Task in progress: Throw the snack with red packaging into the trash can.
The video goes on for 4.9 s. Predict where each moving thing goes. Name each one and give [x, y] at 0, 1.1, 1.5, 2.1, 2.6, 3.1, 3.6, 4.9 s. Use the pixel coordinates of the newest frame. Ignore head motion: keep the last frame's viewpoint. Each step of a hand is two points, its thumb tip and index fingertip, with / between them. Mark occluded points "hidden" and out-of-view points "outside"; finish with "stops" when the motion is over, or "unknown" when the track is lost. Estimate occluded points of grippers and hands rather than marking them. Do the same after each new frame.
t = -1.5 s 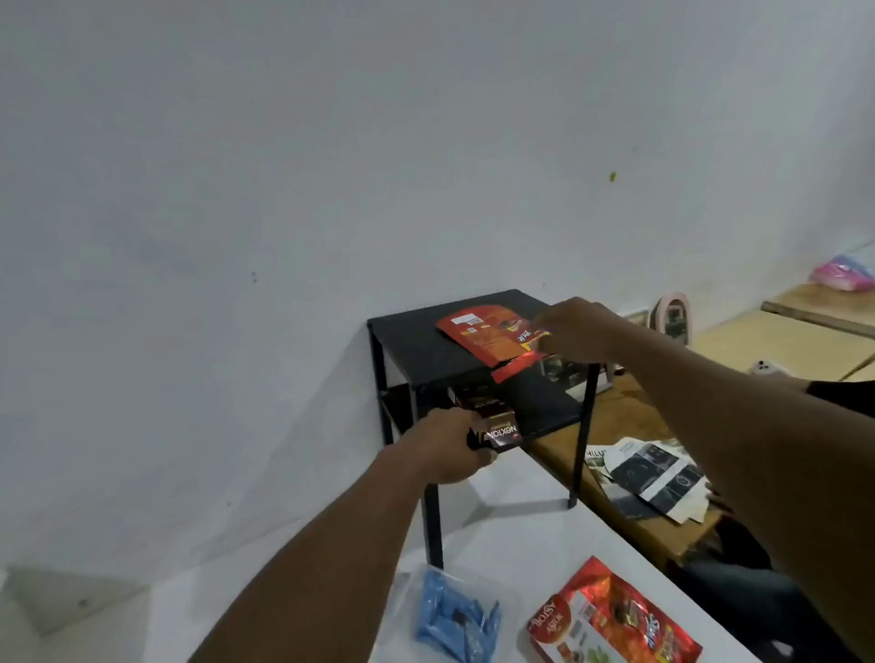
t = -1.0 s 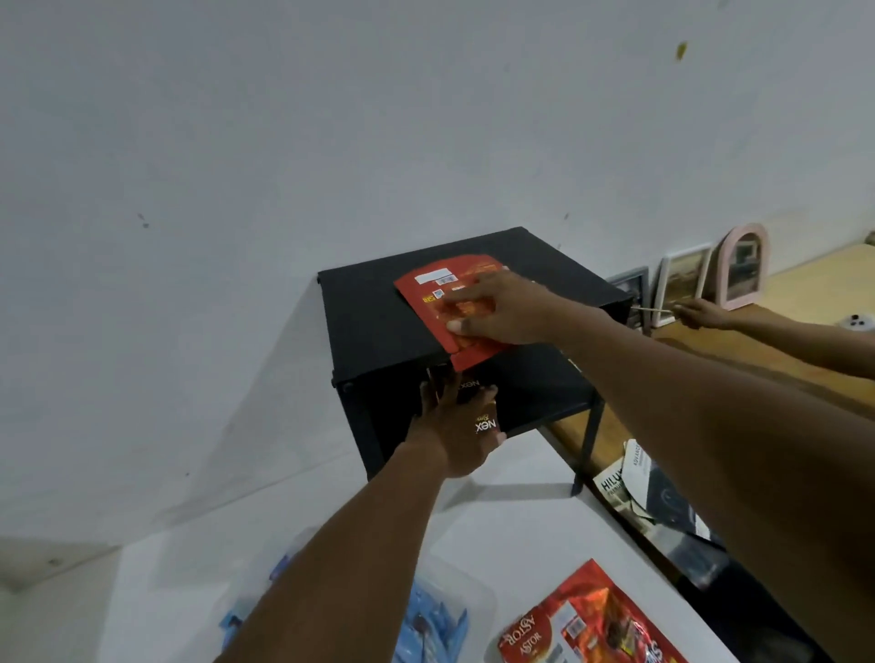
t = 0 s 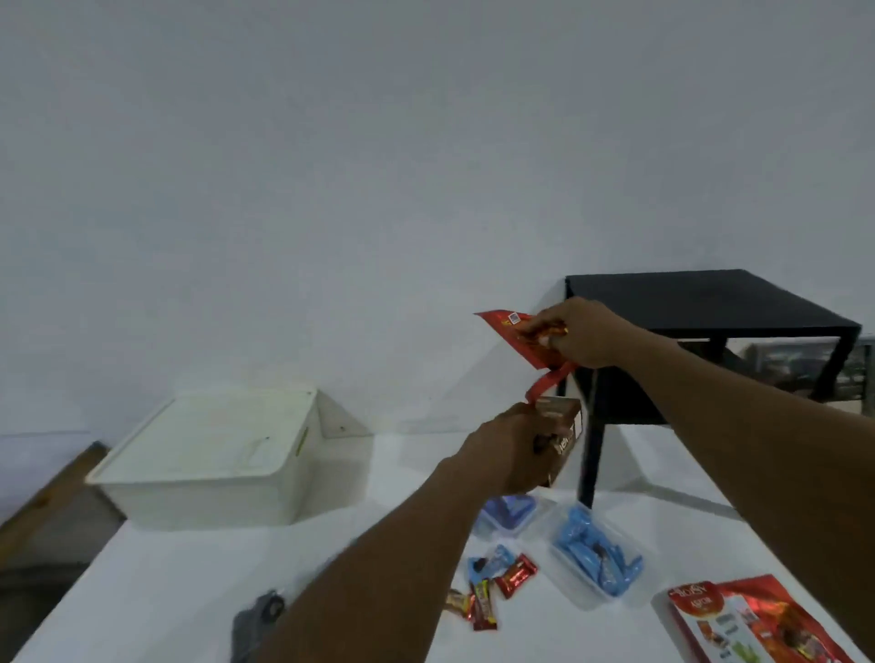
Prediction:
red snack pouch: [528, 340] outside outside hidden hidden hidden hidden hidden
brown snack box: [558, 435] outside outside hidden hidden hidden hidden hidden
red and white Astor box: [718, 627] [718, 627] [718, 627] [718, 627] [718, 627] [718, 627] [718, 627] [670, 588]
red snack pouch: [786, 623] [786, 623] [786, 623] [786, 623] [786, 623] [786, 623] [786, 623] [765, 632]
left hand: [554, 441]/[565, 431] outside outside outside outside [577, 631]/[574, 602] outside/[735, 637] [742, 645]/[727, 617]
right hand: [546, 339]/[518, 330] outside outside outside outside [702, 636]/[688, 615] outside outside/[756, 640]

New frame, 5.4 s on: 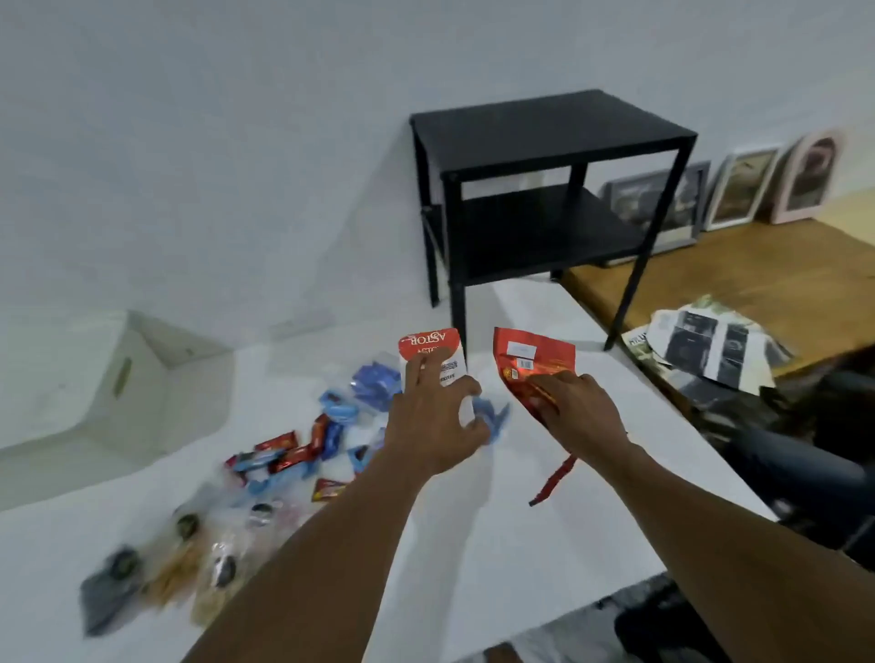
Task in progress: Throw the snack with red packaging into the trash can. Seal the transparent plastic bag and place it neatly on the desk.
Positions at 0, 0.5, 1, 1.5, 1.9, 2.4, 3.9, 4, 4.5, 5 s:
red and white Astor box: [433, 361] outside outside outside hidden hidden hidden hidden hidden hidden
red snack pouch: [533, 369] outside outside outside outside hidden hidden hidden hidden hidden
clear bag of dark snacks: [113, 588] [113, 588] [113, 588] [113, 588] [113, 588] [113, 588] [140, 399] [114, 367] [98, 372] [93, 369]
left hand: [483, 419]/[477, 388] outside outside outside outside outside [16, 392]/[24, 396] outside/[5, 364] outside outside
right hand: [530, 398]/[526, 376] outside outside outside outside outside [66, 379]/[68, 378] [59, 331]/[67, 332] [53, 287]/[64, 300] [45, 273]/[58, 289]

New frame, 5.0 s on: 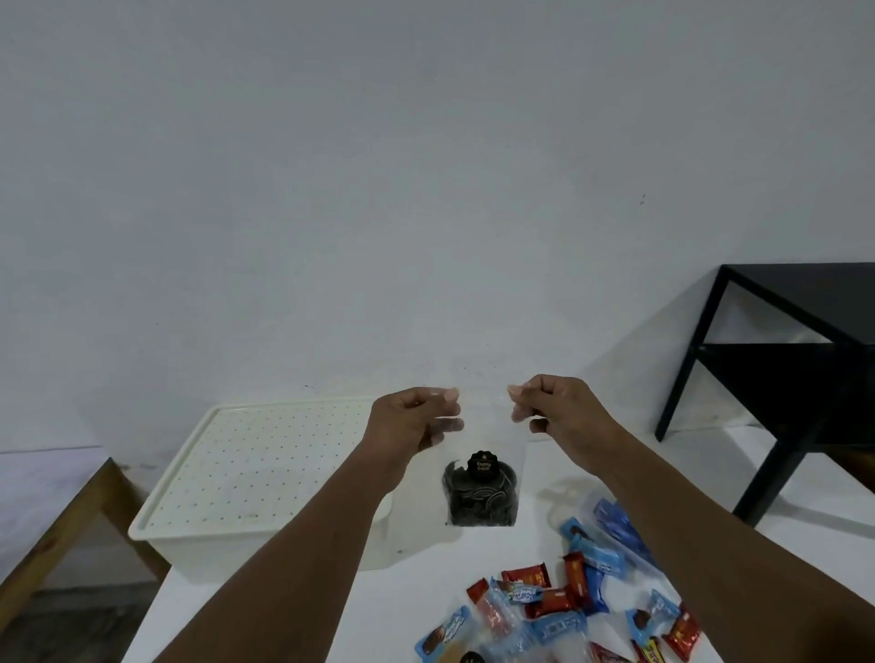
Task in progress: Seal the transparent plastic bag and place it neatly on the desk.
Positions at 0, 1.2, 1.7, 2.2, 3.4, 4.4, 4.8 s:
clear bag of dark snacks: [481, 474] [468, 488] [487, 473] [492, 474] [499, 470] [559, 391] [530, 396]
left hand: [459, 395]/[456, 401] [474, 396]/[469, 406] [484, 399]/[479, 409] [471, 397]/[472, 427] [499, 417]/[506, 439] [523, 420]/[524, 411] [501, 436]/[482, 418]
right hand: [509, 388]/[518, 405] [499, 393]/[495, 408] [495, 397]/[498, 409] [495, 407]/[509, 420] [508, 406]/[510, 426] [551, 405]/[545, 399] [529, 409]/[523, 405]

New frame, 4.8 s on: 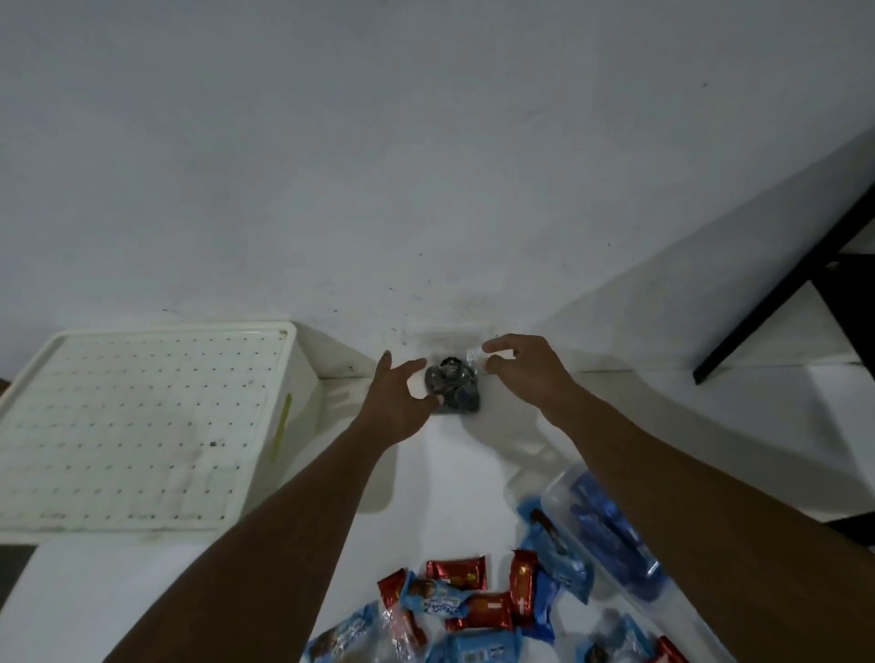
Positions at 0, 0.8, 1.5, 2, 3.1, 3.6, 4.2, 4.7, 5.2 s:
clear bag of orange-brown snacks: hidden outside [255, 656] [275, 661] outside outside outside outside [416, 637]
left hand: [440, 396]/[422, 361] outside/[339, 659] [254, 565]/[193, 585] [249, 540]/[243, 566] [259, 600]/[294, 591] [223, 605]/[265, 574] [226, 644]/[243, 618] [272, 617]/[282, 628] [389, 535]/[395, 576]
right hand: [487, 359]/[480, 349] outside [310, 602]/[342, 590] [296, 579]/[311, 578] [323, 579]/[325, 604] [255, 607]/[282, 604] [286, 596]/[282, 600] [305, 589]/[324, 571] [454, 541]/[441, 495]

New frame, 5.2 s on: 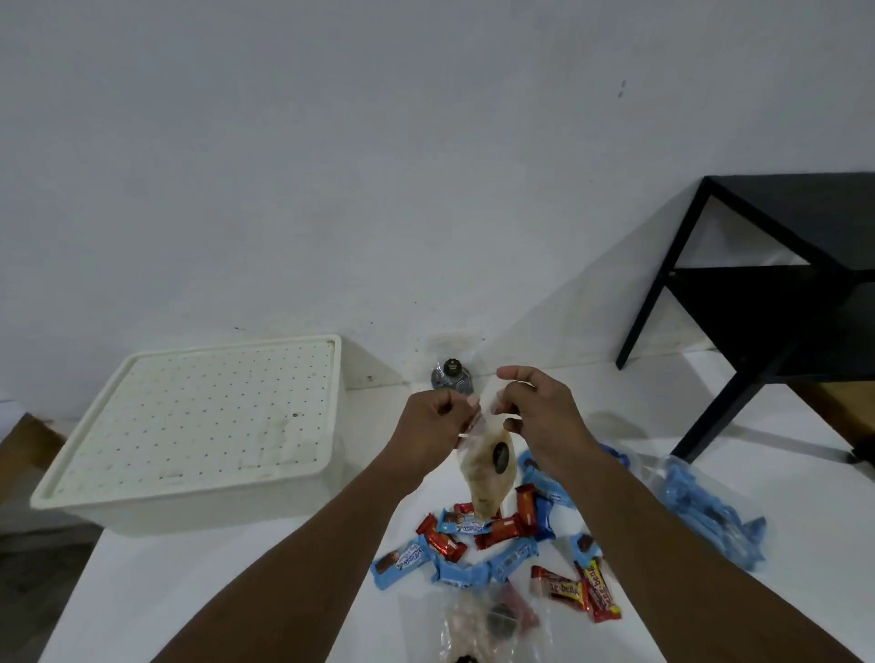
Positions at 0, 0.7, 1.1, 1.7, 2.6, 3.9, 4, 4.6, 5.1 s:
clear bag of orange-brown snacks: [489, 461] [522, 377] [519, 371] stops
clear bag of pale yellow snacks: outside outside outside outside [455, 529] [437, 486] [430, 490] [418, 480] [410, 484]
left hand: [472, 395]/[478, 417] [504, 368]/[512, 355] [495, 362]/[487, 348] [474, 549]/[466, 541] [438, 492]/[434, 493] [425, 426]/[423, 432] [427, 428]/[426, 431] [405, 423]/[406, 432] [419, 431]/[424, 445]
right hand: [506, 397]/[495, 376] [543, 351]/[541, 346] [530, 351]/[523, 345] [508, 529]/[510, 533] [479, 487]/[482, 498] [460, 406]/[453, 421] [451, 412]/[447, 424] [426, 416]/[433, 421] [444, 424]/[442, 427]

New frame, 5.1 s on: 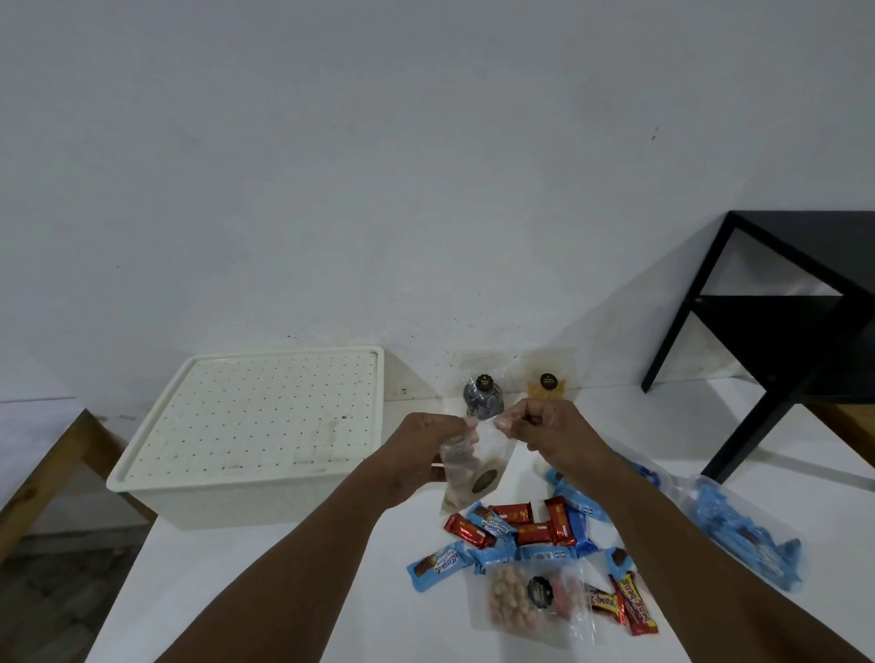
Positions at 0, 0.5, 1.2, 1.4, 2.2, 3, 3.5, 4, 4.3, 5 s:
clear bag of pale yellow snacks: [476, 468] [490, 468] [492, 443] [500, 422] [493, 385] [501, 415] [501, 415] hidden hidden hidden
clear bag of pinkish-white snacks: [528, 599] [528, 599] [528, 599] [528, 599] [528, 599] [525, 616] [555, 502] [544, 452] [536, 450] [535, 450]
left hand: [474, 426]/[478, 440] [485, 436]/[486, 443] [470, 422]/[477, 441] [502, 453]/[510, 434] [479, 398]/[476, 381] [527, 591]/[519, 561] [541, 471]/[528, 471] [531, 406]/[532, 406] [529, 400]/[530, 406] [533, 398]/[523, 407]
right hand: [499, 421]/[496, 424] [504, 421]/[498, 419] [514, 410]/[515, 396] [516, 399]/[518, 385] [507, 386]/[504, 381] [580, 610]/[579, 620] [582, 492]/[582, 475] [581, 412]/[585, 420] [569, 400]/[558, 410] [562, 391]/[555, 405]

